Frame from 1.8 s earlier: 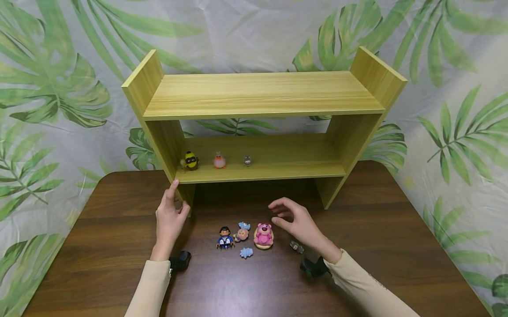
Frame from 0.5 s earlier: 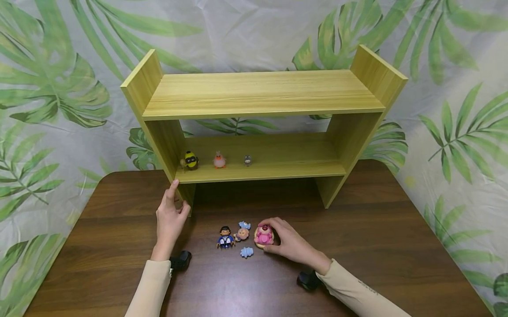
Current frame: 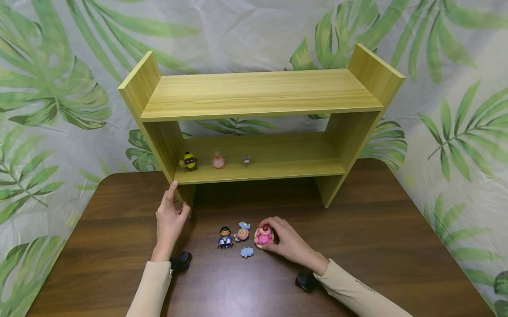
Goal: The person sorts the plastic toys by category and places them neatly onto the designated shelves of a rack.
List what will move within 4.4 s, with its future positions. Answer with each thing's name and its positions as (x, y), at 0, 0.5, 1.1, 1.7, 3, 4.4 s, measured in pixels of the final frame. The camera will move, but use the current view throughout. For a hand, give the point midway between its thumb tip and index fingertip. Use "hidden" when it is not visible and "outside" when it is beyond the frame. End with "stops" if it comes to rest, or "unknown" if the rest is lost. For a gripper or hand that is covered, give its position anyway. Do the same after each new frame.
pink bear figurine: (264, 236) (268, 234) (271, 231) (275, 223) (279, 196) (282, 163)
right hand: (264, 236) (267, 234) (269, 230) (274, 222) (281, 195) (284, 162)

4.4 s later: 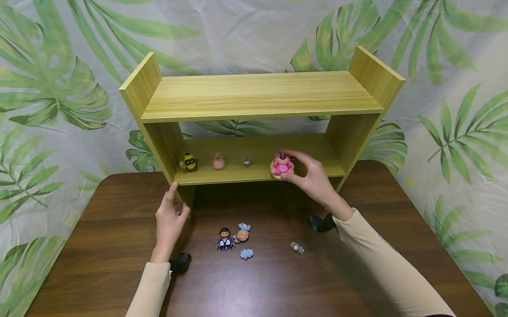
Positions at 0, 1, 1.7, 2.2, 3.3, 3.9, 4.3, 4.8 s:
right hand: (284, 163) (282, 155) (284, 154) (293, 158) (309, 181) (305, 201) (302, 212) (300, 227)

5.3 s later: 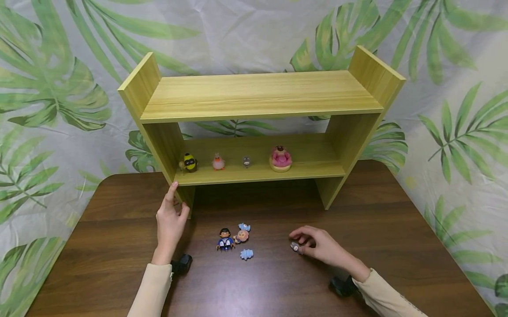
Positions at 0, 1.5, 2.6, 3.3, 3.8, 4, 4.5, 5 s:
small grey rabbit figurine: (295, 247) (302, 224) (310, 195) (316, 174) (316, 166) (316, 164) stops
right hand: (296, 241) (302, 222) (312, 192) (319, 173) (319, 165) (318, 162) stops

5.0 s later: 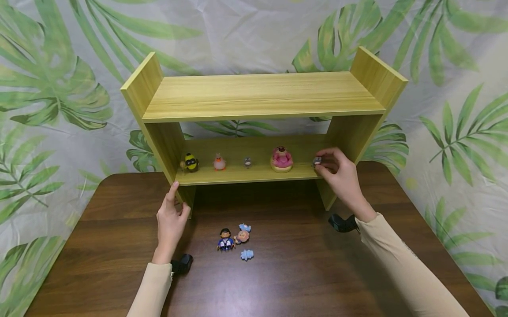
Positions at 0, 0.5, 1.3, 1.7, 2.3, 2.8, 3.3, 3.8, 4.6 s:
right hand: (319, 160) (324, 161) (321, 176) (304, 199) (286, 223) (270, 235) (253, 250) (246, 256) (250, 252)

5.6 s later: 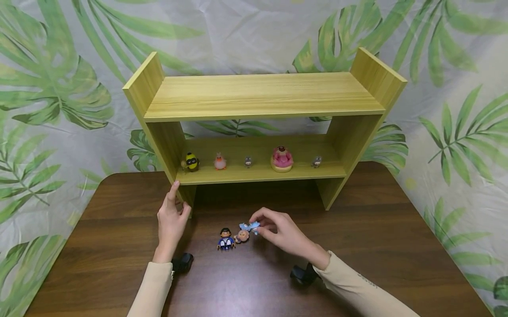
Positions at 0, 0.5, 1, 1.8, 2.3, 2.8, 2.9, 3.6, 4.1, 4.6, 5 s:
small light blue figurine: (255, 227) (258, 217) (257, 204) (250, 183) (246, 172) (236, 155) (232, 151) (220, 123) (209, 103) (193, 96) (183, 92)
right hand: (257, 224) (260, 216) (259, 203) (253, 184) (249, 173) (238, 156) (235, 152) (222, 124) (211, 104) (195, 96) (186, 93)

